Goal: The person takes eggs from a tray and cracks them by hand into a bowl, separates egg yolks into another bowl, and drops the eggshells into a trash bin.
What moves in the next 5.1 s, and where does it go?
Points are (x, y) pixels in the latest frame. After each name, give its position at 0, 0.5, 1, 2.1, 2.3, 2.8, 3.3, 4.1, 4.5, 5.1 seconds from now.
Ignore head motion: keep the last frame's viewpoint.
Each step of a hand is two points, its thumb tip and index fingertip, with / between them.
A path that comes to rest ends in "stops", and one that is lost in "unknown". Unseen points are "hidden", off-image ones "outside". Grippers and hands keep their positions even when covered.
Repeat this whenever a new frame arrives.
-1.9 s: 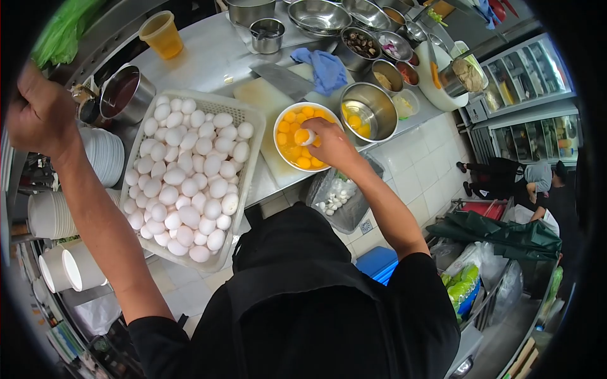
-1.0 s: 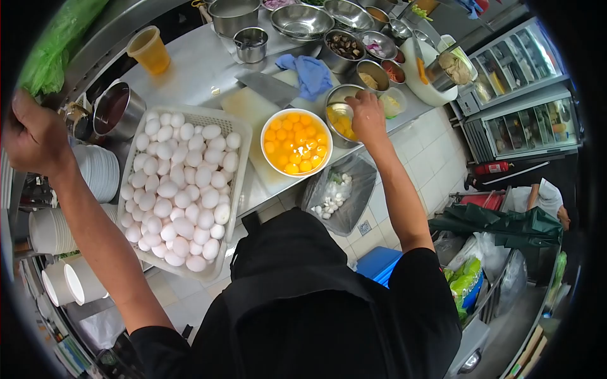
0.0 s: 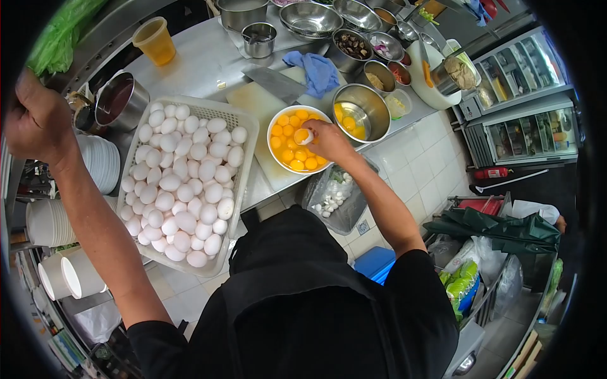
white eggshell half: (303, 136) (325, 112) (358, 117) (302, 138) (300, 138) (289, 143) (308, 129) (338, 91) (365, 104) (300, 126)
right hand: (312, 140)/(305, 123) (326, 127)/(328, 102) (360, 121)/(356, 105) (309, 143)/(300, 127) (309, 139)/(299, 128) (295, 144)/(287, 131) (317, 139)/(314, 118) (347, 108)/(351, 78) (365, 111)/(369, 95) (309, 125)/(299, 115)

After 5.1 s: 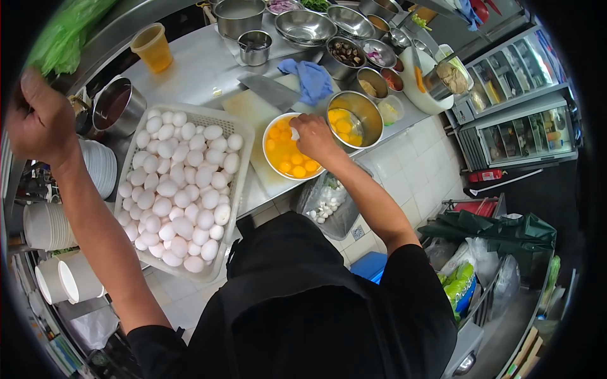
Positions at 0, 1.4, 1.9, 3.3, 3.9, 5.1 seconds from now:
white eggshell half: (295, 133) (327, 117) (290, 137) (278, 136) (312, 125) (276, 150)
right hand: (304, 131)/(294, 122) (334, 122)/(325, 106) (297, 138)/(287, 128) (284, 138)/(276, 126) (314, 136)/(314, 116) (284, 150)/(272, 138)

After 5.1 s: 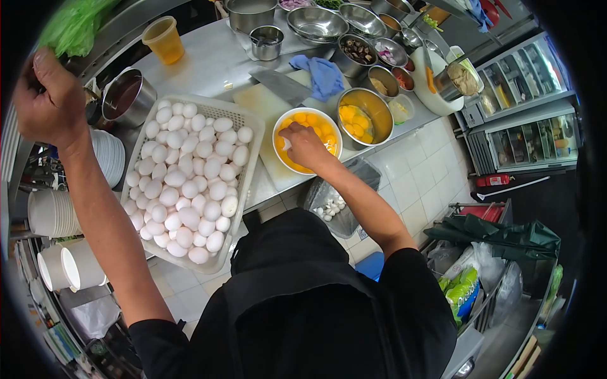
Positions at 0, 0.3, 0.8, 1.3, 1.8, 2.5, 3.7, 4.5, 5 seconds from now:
white eggshell half: (285, 144) (303, 137) (386, 97) (367, 110) (290, 133) (312, 124) (306, 136) (331, 113) (366, 106)
right hand: (294, 144)/(282, 132) (307, 148)/(306, 127) (389, 109)/(389, 87) (370, 115)/(368, 99) (298, 135)/(289, 123) (317, 138)/(319, 117) (313, 134)/(303, 126) (339, 125)/(336, 100) (367, 110)/(367, 97)

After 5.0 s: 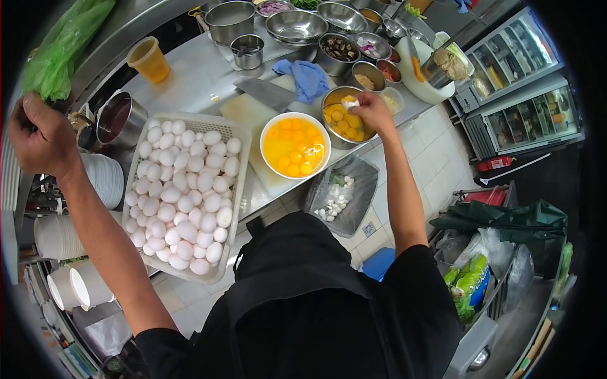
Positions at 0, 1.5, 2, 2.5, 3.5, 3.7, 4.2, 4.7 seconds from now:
white eggshell half: (350, 103) (307, 112) (354, 108) (294, 131) (335, 87) (360, 86) (343, 103) (284, 129)
right hand: (351, 107)/(350, 94) (310, 126)/(311, 102) (356, 112)/(354, 95) (301, 130)/(292, 121) (336, 102)/(342, 76) (361, 95)/(365, 77) (344, 109)/(341, 92) (288, 131)/(283, 119)

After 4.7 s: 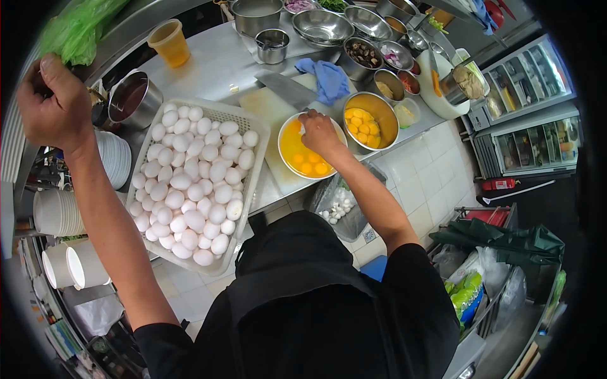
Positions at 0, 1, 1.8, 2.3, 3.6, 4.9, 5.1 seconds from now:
white eggshell half: (303, 128) (380, 108) (308, 128) (315, 128) (318, 136) (372, 125) (364, 122)
right hand: (308, 130)/(303, 118) (380, 111)/(386, 95) (310, 132)/(312, 120) (319, 136)/(320, 118) (324, 138)/(318, 126) (373, 127)/(372, 113) (371, 126)/(366, 111)

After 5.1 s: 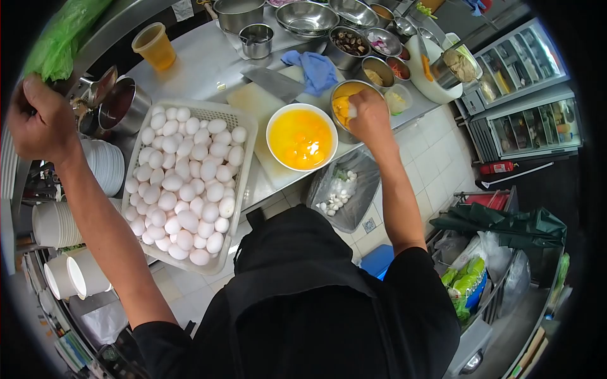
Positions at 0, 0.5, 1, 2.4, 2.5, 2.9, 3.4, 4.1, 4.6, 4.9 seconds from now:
white eggshell half: (352, 110) (303, 136) (319, 112) (302, 147) (308, 142) (336, 113) (356, 106) (311, 139) (319, 122) (359, 105)
right hand: (359, 113)/(354, 98) (308, 135)/(297, 125) (324, 125)/(324, 103) (310, 154)/(305, 135) (316, 151)/(311, 131) (341, 125)/(339, 104) (360, 111)/(353, 95) (315, 140)/(306, 131) (329, 135)/(322, 115) (361, 110)/(356, 93)

